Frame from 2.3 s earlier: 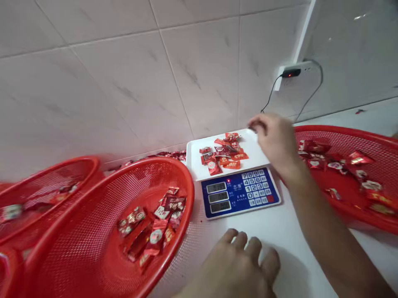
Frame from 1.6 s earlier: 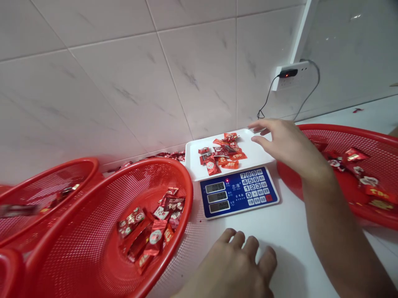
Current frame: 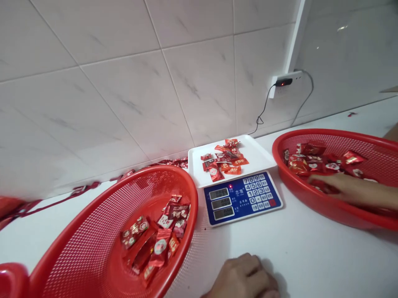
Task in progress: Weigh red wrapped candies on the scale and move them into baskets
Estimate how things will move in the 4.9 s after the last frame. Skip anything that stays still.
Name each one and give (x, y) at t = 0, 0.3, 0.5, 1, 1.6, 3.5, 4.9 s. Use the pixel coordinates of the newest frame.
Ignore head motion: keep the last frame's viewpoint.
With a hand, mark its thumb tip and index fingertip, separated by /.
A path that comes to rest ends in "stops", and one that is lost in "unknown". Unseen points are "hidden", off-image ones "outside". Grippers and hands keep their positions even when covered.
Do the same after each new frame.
small red wrapped candy: hidden hidden hidden hidden hidden (243, 146) (254, 160)
left hand: (281, 295)/(271, 289) outside/(273, 295) outside/(273, 294) outside/(277, 297) outside/(276, 297) outside unknown

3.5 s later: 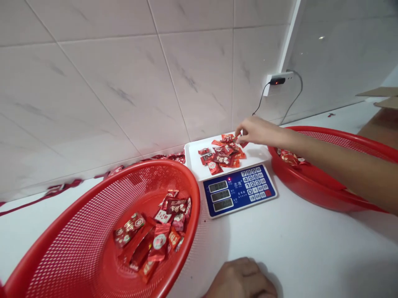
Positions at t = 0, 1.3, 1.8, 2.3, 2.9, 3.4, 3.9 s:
small red wrapped candy: (241, 142) (252, 155) (252, 155) hidden hidden hidden hidden
right hand: (237, 144)/(235, 145) (243, 130)/(236, 118) (250, 162)/(236, 138) (240, 166)/(224, 135) (234, 161)/(220, 138) (230, 170)/(218, 141) (240, 168)/(222, 139)

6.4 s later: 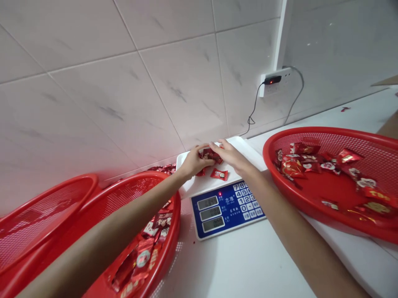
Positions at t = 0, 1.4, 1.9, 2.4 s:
pile of small red wrapped candies: (210, 157) outside hidden hidden
small handful of orange-red candies: (219, 174) (189, 205) (196, 248) (177, 188)
left hand: (214, 162)/(214, 149) outside (62, 220)/(52, 222) (213, 211)/(211, 179)
right hand: (208, 143)/(214, 140) (170, 183)/(169, 178) (173, 230)/(168, 220) (158, 167)/(138, 190)

